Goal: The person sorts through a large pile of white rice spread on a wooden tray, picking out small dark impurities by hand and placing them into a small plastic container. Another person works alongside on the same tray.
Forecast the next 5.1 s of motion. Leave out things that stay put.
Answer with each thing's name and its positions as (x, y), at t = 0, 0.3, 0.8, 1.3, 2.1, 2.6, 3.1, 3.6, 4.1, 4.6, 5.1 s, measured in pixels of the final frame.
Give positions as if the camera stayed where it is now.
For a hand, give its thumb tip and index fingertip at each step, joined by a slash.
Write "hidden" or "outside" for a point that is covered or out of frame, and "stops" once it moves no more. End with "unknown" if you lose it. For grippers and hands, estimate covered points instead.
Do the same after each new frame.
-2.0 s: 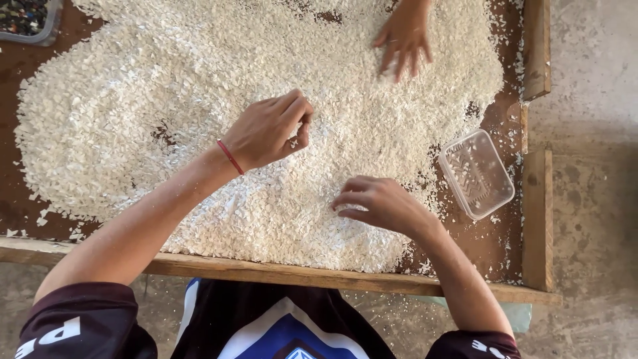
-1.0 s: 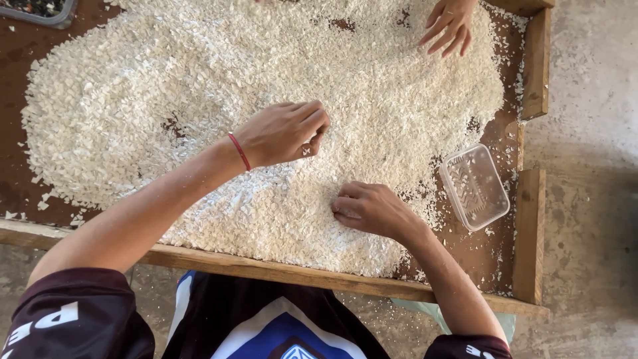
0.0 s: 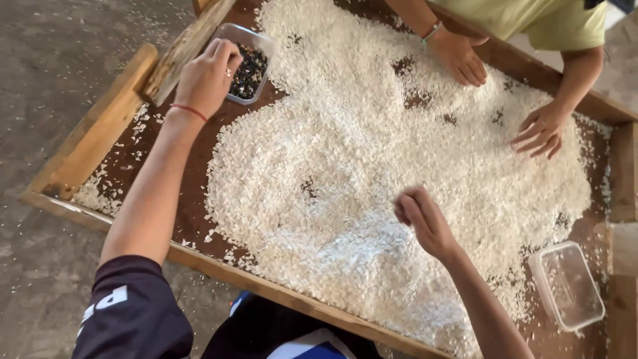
pile of white rice: (384, 179) (384, 179) (384, 179) (378, 170) (407, 191) (414, 186) (414, 186) (414, 186) (404, 187) stops
left hand: (239, 61)/(232, 62) (217, 47)/(220, 28) (225, 45)/(223, 29) (355, 303)/(384, 277) (377, 162)/(390, 175) (381, 165)/(394, 185) (375, 173)/(410, 191) (409, 221)/(412, 214) (363, 255)/(358, 240) (376, 239)/(380, 233) (386, 231)/(382, 229)
right hand: (405, 199)/(400, 209) (316, 152)/(319, 162) (281, 101)/(278, 96) (452, 242)/(458, 224) (392, 267)/(396, 225) (394, 268)/(397, 225) (393, 258)/(404, 230) (388, 255)/(395, 230) (388, 259)/(395, 228) (390, 263)/(384, 240) (442, 232)/(437, 245)

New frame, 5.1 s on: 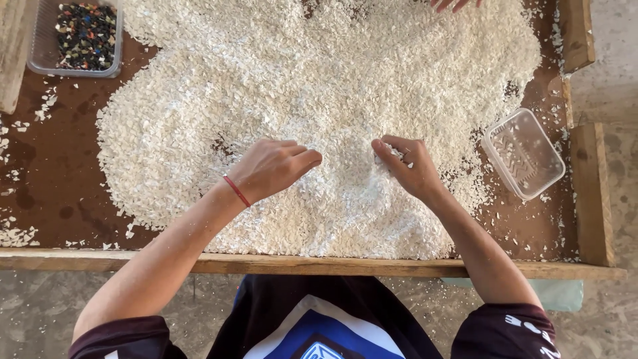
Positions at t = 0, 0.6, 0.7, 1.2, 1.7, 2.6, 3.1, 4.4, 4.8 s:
left hand: (315, 165)/(312, 164) (306, 154)/(313, 155) (306, 154)/(312, 161) (320, 175)/(310, 156) (318, 182)/(308, 169) (331, 208)/(331, 150) (331, 213)/(329, 156) (300, 128)/(285, 109) (315, 183)/(323, 139)
right hand: (373, 146)/(375, 161) (360, 222)/(349, 148) (344, 230)/(327, 159) (367, 141)/(360, 137) (395, 122)/(381, 118) (340, 165)/(340, 154) (335, 171)/(338, 155) (326, 189)/(330, 149) (317, 236)/(296, 229)

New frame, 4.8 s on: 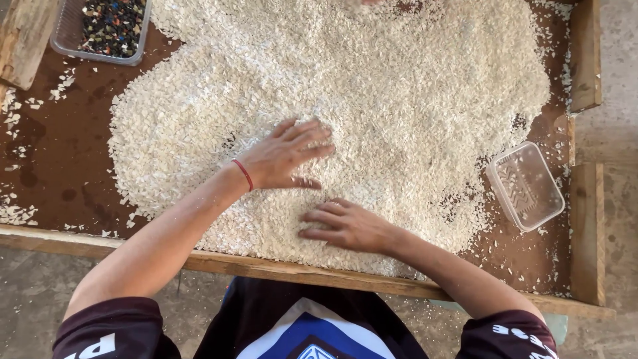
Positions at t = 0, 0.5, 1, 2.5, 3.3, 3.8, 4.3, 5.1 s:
pile of white rice: (327, 120) (324, 119) (313, 120) (309, 134) (291, 136) (300, 130) (303, 130) (305, 123)
left hand: (324, 192)/(335, 150) (316, 179)/(319, 165) (297, 127)/(290, 119) (311, 159)/(304, 114) (343, 198)/(344, 141) (341, 214)/(359, 168) (313, 144)/(301, 98) (342, 196)/(351, 147)
right hand: (319, 245)/(299, 236) (376, 151)/(377, 139) (319, 205)/(322, 162) (339, 183)/(350, 140) (415, 135)/(429, 107) (408, 138)/(428, 111) (386, 240)/(369, 197) (393, 153)/(410, 117)

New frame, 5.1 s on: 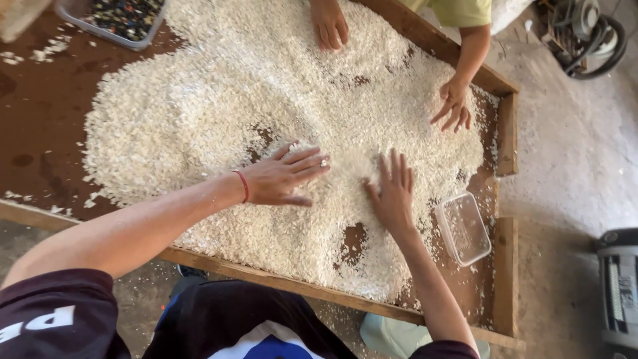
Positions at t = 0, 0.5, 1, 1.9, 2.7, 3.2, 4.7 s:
left hand: (316, 208)/(328, 168) (302, 202)/(314, 148) (297, 186)/(303, 139) (298, 184)/(302, 140) (298, 183)/(301, 141) (298, 182)/(301, 141) (286, 145)/(289, 150)
right hand: (363, 180)/(379, 153) (335, 192)/(343, 163) (352, 243)/(347, 232) (350, 237)/(347, 231) (355, 230)/(354, 223) (355, 226)/(355, 221) (308, 141)/(311, 139)

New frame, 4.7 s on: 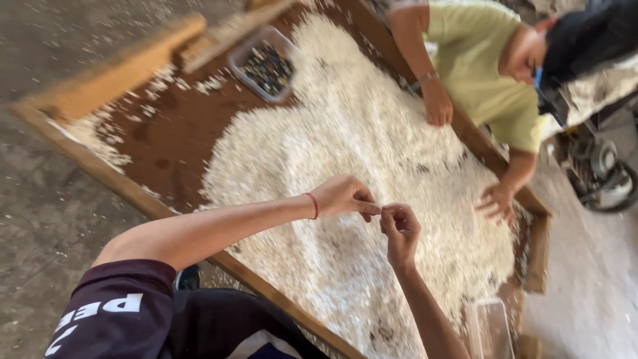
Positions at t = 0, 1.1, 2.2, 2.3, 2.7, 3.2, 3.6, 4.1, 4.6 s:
pile of white rice: (354, 194) (354, 194) (380, 211) (384, 214) (387, 214) (376, 213) (384, 213) (371, 213) (383, 215)
left hand: (380, 212)/(376, 215) (316, 232)/(336, 191) (344, 272)/(350, 274) (343, 259)/(352, 253) (359, 244)/(363, 235) (354, 245)/(360, 230) (340, 284)/(377, 244) (333, 285)/(372, 246) (340, 321)/(373, 307)
right hand: (385, 210)/(387, 209) (320, 114)/(325, 120) (355, 304)/(360, 278) (362, 296)/(360, 283) (452, 278)/(431, 272) (525, 311)/(497, 314) (387, 290)/(386, 278) (372, 284)/(369, 279) (433, 265)/(432, 246)

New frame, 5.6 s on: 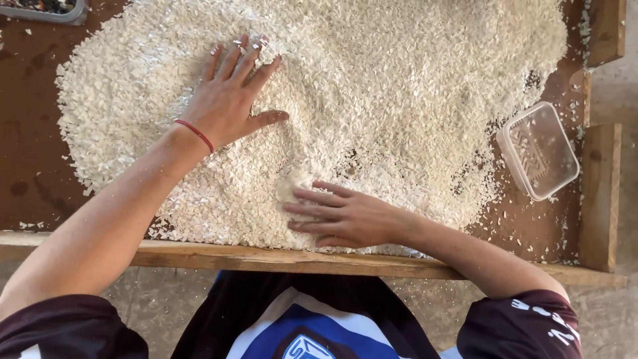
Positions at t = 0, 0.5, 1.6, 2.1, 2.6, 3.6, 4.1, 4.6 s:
pile of white rice: (309, 100) (309, 100) (319, 96) (344, 99) (356, 88) (356, 88) (356, 88) (303, 90)
small brown impurity: (408, 139) (408, 139) (408, 139) (408, 139) (397, 137) (375, 132) hidden hidden
left hand: (288, 119)/(277, 59) (287, 119)/(278, 59) (292, 129)/(286, 74) (320, 180)/(336, 122) (315, 187)/(331, 123) (315, 179)/(332, 122) (315, 179)/(331, 120) (317, 183)/(333, 126)
right hand: (315, 250)/(284, 227) (342, 164)/(325, 152) (332, 198)/(320, 160) (389, 133)/(397, 93) (344, 153)/(345, 140) (382, 137)/(375, 127) (455, 119)/(454, 109) (544, 270)/(527, 269)

